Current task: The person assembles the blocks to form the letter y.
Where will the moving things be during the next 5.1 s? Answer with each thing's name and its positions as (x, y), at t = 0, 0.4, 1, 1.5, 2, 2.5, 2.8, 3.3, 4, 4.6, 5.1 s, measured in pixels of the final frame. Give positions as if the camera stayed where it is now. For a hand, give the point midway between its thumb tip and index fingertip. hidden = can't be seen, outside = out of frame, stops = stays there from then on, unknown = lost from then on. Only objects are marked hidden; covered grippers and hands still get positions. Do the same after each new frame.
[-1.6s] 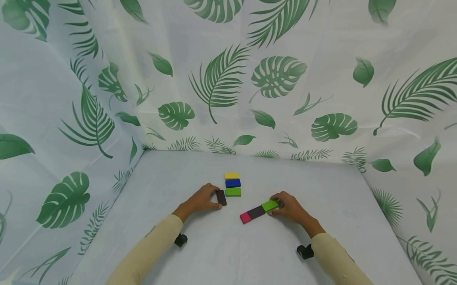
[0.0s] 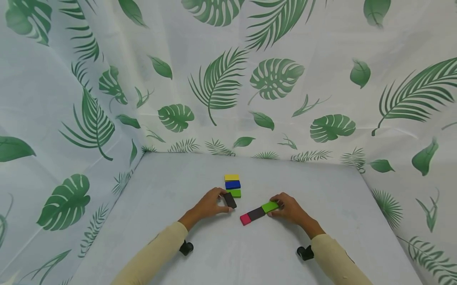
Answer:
dark brown block: (230, 200) (230, 200) (233, 201) (235, 201) (236, 202) (237, 203) (238, 205) stops
left hand: (237, 201) (238, 200) (241, 201) (242, 201) (244, 202) (245, 204) (245, 204) (246, 206) stops

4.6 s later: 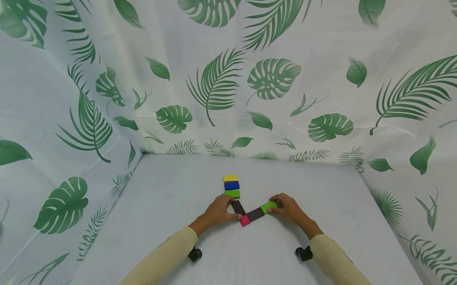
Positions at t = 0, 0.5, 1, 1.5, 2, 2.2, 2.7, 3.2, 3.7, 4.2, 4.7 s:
left hand: (246, 208) (246, 208) (246, 207) (243, 202) (239, 195) stops

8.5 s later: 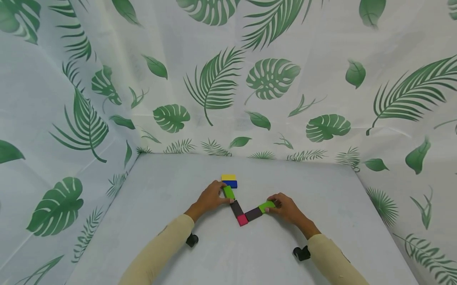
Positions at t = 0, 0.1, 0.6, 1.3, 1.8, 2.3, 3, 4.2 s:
left hand: (238, 193) (238, 193) (238, 194) (238, 194) (238, 194) (238, 194) (228, 183) (229, 179)

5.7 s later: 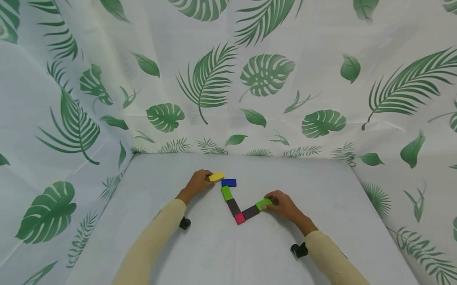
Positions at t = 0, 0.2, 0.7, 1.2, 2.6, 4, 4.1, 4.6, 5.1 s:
yellow block: (216, 177) (214, 177) (213, 180) (212, 183) (211, 199) (215, 213) (215, 214) (217, 217) (221, 220)
left hand: (221, 179) (220, 179) (219, 182) (217, 185) (216, 202) (219, 216) (220, 217) (222, 219) (226, 222)

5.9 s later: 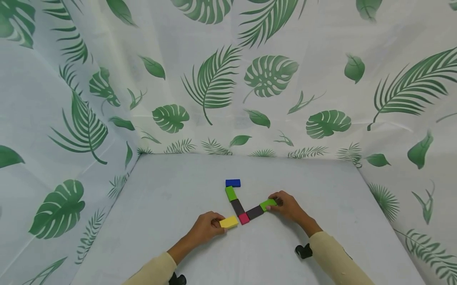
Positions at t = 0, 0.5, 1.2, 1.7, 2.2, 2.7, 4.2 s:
left hand: (234, 224) (236, 226) (237, 227) (237, 226) (238, 226) (238, 225) (227, 186)

